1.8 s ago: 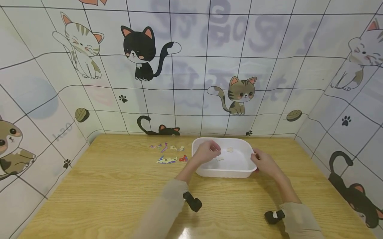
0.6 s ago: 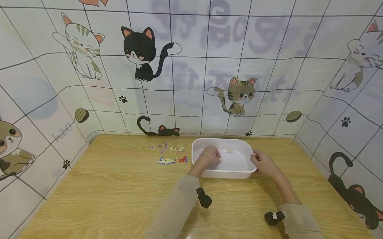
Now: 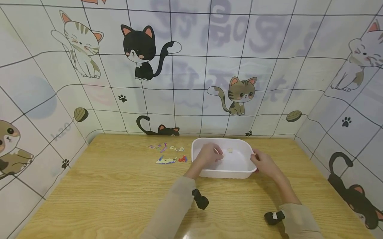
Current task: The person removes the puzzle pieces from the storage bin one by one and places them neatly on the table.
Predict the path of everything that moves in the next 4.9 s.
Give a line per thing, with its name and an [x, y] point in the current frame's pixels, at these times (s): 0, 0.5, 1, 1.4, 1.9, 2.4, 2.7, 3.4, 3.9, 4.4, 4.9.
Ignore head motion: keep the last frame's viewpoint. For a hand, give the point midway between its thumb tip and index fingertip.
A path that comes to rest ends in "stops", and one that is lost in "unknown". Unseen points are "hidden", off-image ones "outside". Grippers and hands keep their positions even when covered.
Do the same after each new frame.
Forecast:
small pink puzzle piece: [220, 156] [220, 152] [209, 147] [193, 147] [169, 151] [154, 155] [151, 158] hidden hidden [151, 160] [151, 160]
left hand: [225, 157] [222, 153] [211, 149] [195, 148] [172, 151] [157, 156] [154, 158] [157, 153] [177, 148] [204, 147] [222, 150]

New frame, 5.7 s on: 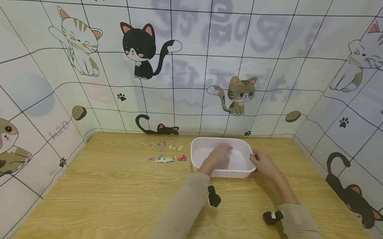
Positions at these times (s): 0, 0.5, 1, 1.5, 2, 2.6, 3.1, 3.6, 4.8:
small pale yellow puzzle piece: hidden hidden hidden hidden [226, 156] [213, 150] [196, 147] [174, 148] [144, 157]
left hand: [231, 154] [231, 158] [233, 159] [236, 158] [230, 157] [218, 150] [201, 148] [176, 148] [147, 156]

